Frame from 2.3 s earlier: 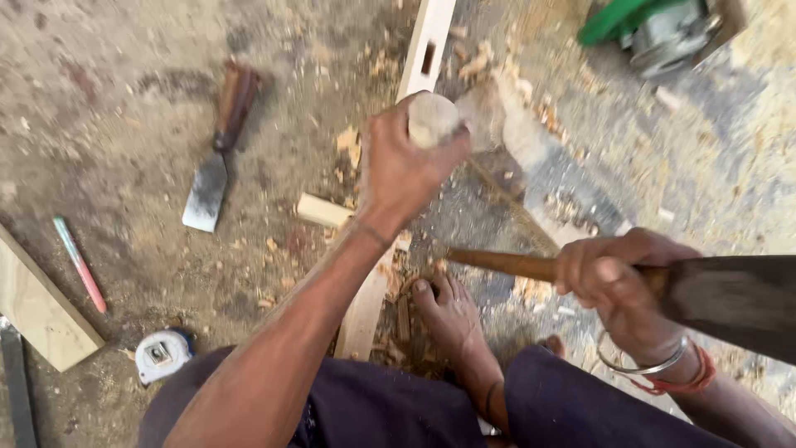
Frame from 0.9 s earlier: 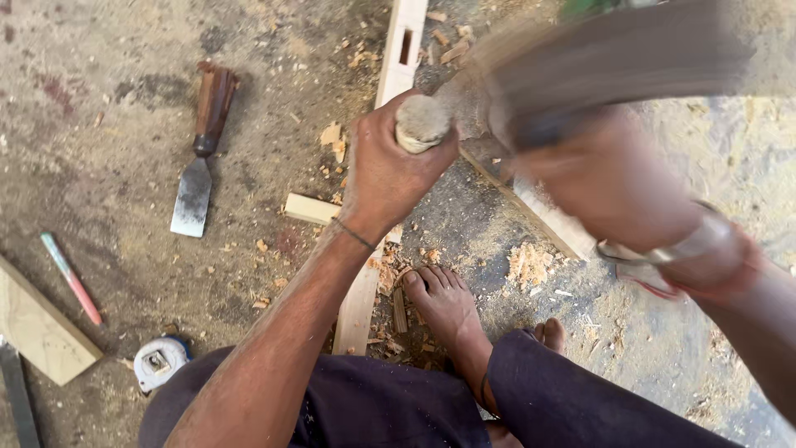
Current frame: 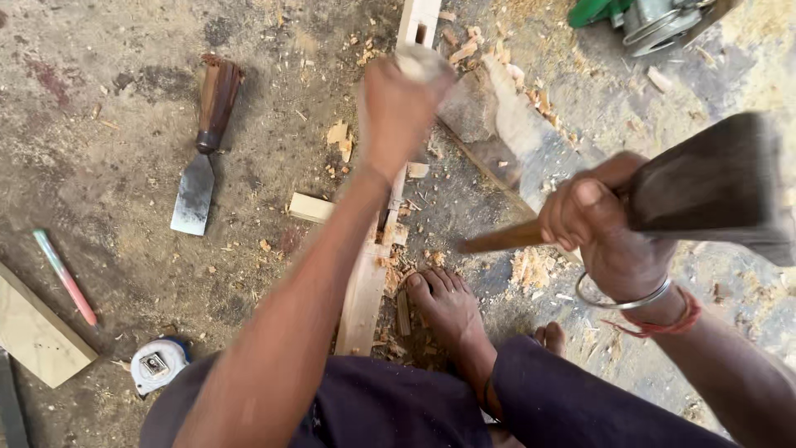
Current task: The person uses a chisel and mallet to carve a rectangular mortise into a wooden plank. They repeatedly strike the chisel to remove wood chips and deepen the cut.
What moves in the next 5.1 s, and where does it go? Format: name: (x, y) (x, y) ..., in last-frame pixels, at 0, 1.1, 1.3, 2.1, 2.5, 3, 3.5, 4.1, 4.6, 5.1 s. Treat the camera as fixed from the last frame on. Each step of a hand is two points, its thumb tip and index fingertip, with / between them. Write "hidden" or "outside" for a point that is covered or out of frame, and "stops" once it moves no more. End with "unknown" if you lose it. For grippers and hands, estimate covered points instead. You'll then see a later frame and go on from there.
narrow chisel with pale-capped wooden handle: (413, 85) (441, 96) (440, 105) (435, 114) (406, 136) (425, 97) (424, 86) (393, 91) (415, 92) (391, 93)
heavy iron-headed mallet with wooden handle: (628, 205) (661, 232) (669, 229) (670, 238) (660, 225) (659, 228) (661, 229) (661, 229) (658, 227) (654, 227)
left hand: (459, 68)/(453, 68) (473, 121)/(457, 102) (467, 94)/(460, 84) (465, 107)/(454, 100) (473, 94)/(457, 90) (468, 92)/(457, 91) (474, 68)/(458, 65) (430, 30)/(430, 61) (445, 82)/(435, 84) (424, 73)/(414, 67)
right hand: (592, 193)/(582, 202) (625, 209)/(616, 244) (641, 210)/(626, 234) (636, 211)/(620, 244) (621, 203)/(617, 248) (623, 209)/(616, 259) (615, 216)/(613, 261) (624, 202)/(618, 237) (620, 205)/(613, 261) (619, 209)/(610, 250)

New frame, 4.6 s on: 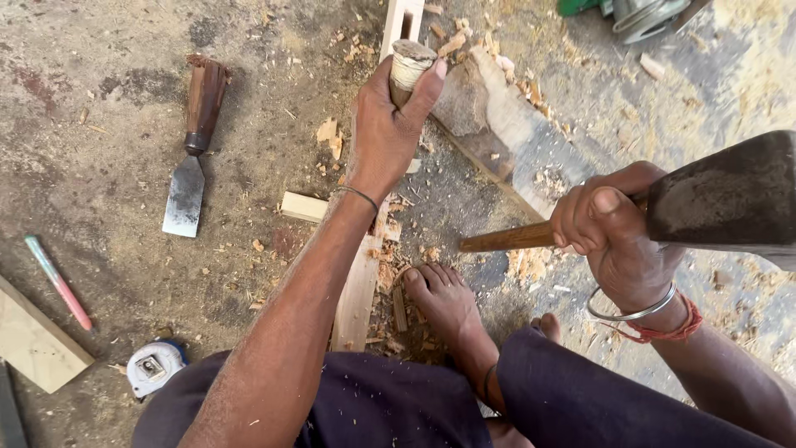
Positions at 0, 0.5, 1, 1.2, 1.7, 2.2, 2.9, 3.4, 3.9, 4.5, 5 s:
narrow chisel with pale-capped wooden handle: (404, 87) (380, 89) (401, 85) (414, 100) (395, 85) (412, 91) (302, 83) (340, 88) stops
wide chisel with brown wooden handle: (195, 146) (195, 146) (195, 146) (195, 146) (195, 146) (195, 146) (195, 146) (195, 146) (200, 98) (317, 137) (328, 108)
heavy iron-headed mallet with wooden handle: (647, 215) (643, 215) (649, 218) (651, 219) (638, 226) (647, 219) (648, 224) (628, 217) (638, 222) (641, 221) (649, 225)
left hand: (433, 77)/(424, 79) (413, 69)/(404, 62) (430, 73)/(415, 58) (444, 99)/(430, 86) (441, 67)/(430, 66) (445, 79)/(432, 83) (310, 96)/(292, 68) (360, 244)/(342, 223) (217, 119)/(179, 84) (357, 102)/(328, 85) (378, 85)/(352, 91)
right hand: (607, 193)/(604, 251) (607, 198)/(601, 240) (612, 198)/(610, 258) (613, 197)/(608, 251) (598, 208)/(595, 255) (607, 202)/(604, 253) (614, 204)/(603, 257) (593, 203)/(590, 246) (605, 205)/(598, 253) (608, 202)/(599, 247) (615, 206)/(607, 257)

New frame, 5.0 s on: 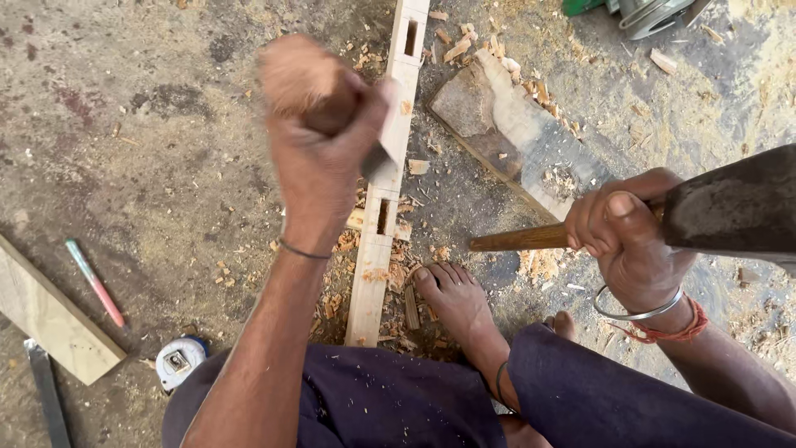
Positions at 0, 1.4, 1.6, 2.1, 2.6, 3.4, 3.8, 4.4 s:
wide chisel with brown wooden handle: (336, 112) (346, 172) (350, 170) (348, 170) (349, 170) (349, 171) (350, 171) (356, 180)
heavy iron-headed mallet with wooden handle: (659, 218) (658, 231) (660, 230) (661, 227) (664, 225) (664, 225) (666, 226) (636, 227)
left hand: (386, 90)/(361, 96) (382, 118)/(365, 140) (382, 118)/(364, 138) (379, 118)/(361, 135) (382, 119)/(361, 135) (380, 120)/(359, 132) (382, 122)/(362, 135) (406, 144)/(376, 145)
right hand: (622, 199)/(619, 252) (621, 212)/(611, 232) (620, 212)/(613, 255) (615, 215)/(612, 266) (427, 271)/(428, 262) (434, 289)/(426, 276) stops

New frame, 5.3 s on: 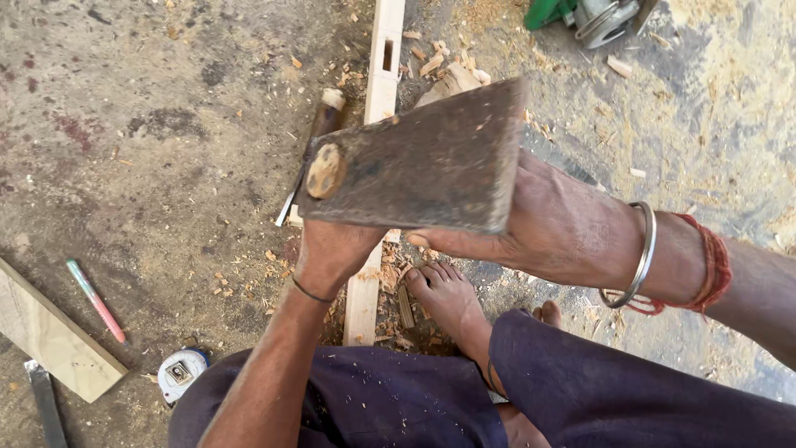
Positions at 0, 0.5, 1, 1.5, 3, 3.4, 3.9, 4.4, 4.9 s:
wide chisel with brown wooden handle: (356, 205) (364, 214) (378, 210) (387, 201) (358, 153) (375, 158) (379, 194) (398, 191) (408, 206)
heavy iron-headed mallet with wooden handle: (420, 168) (428, 151) (437, 140) (515, 131) (590, 144) (583, 147) (500, 123) (543, 108) (573, 159)
left hand: (404, 198)/(380, 169) (417, 202)/(339, 146) (431, 208)/(383, 154) (438, 200)/(374, 152) (405, 140)/(355, 118) (421, 148)/(402, 139) (434, 187)/(398, 151) (445, 191)/(393, 161) (451, 211)/(414, 171)

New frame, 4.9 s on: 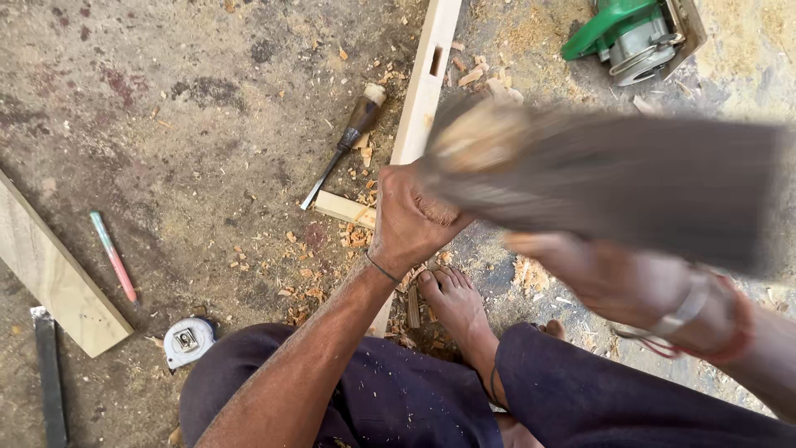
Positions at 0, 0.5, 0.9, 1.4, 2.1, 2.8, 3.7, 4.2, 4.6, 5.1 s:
wide chisel with brown wooden handle: (432, 208) (419, 173) (407, 140) (390, 147) (405, 165) (425, 183) (435, 238) (357, 131) (365, 127) (466, 219)
heavy iron-headed mallet with wooden handle: (591, 187) (493, 194) (602, 243) (622, 234) (620, 234) (556, 134) (505, 211) (603, 271) (632, 263) (655, 258)
left hand: (475, 219)/(442, 175) (478, 214)/(459, 190) (454, 131)/(431, 125) (438, 130)/(415, 122) (457, 156)/(435, 153) (479, 189)/(430, 148) (478, 227)/(465, 195) (395, 111)/(354, 81) (418, 132)/(358, 91) (518, 252)/(527, 208)
right hand: (432, 290)/(427, 275) (426, 286)/(422, 267) (520, 246)/(541, 259) (566, 225)/(567, 248) (433, 294)/(430, 280) (432, 291)/(428, 276) (431, 294)/(427, 279) (430, 297)/(425, 285) (528, 250)/(532, 264) (620, 232)/(617, 255)

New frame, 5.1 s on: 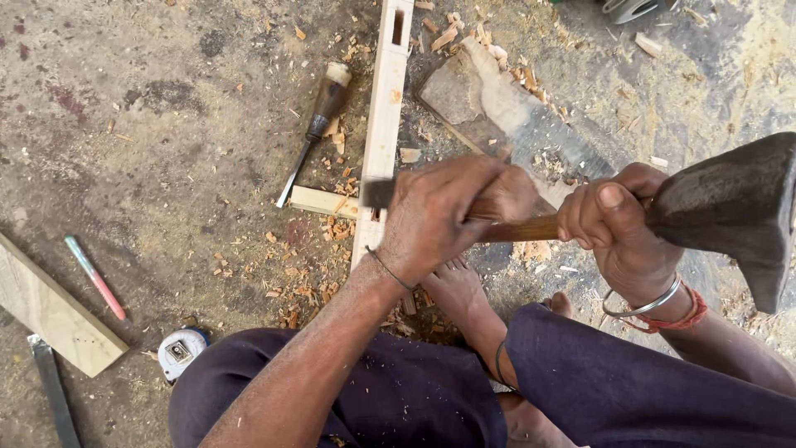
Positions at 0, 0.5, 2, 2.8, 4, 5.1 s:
wide chisel with brown wooden handle: (448, 195) (463, 189) (475, 180) stops
heavy iron-headed mallet with wooden handle: (653, 218) (663, 209) (673, 202) (673, 199) (679, 197) (654, 191)
left hand: (508, 225)/(512, 177) (523, 207)/(518, 156) (539, 202)/(532, 148) (539, 211)/(532, 154) (541, 206)/(536, 147) (535, 212)/(530, 152)
right hand: (612, 193)/(612, 218) (623, 182)/(621, 213) (633, 171)/(630, 198) (634, 170)/(635, 202) (635, 168)/(638, 203) (580, 213)/(586, 218)

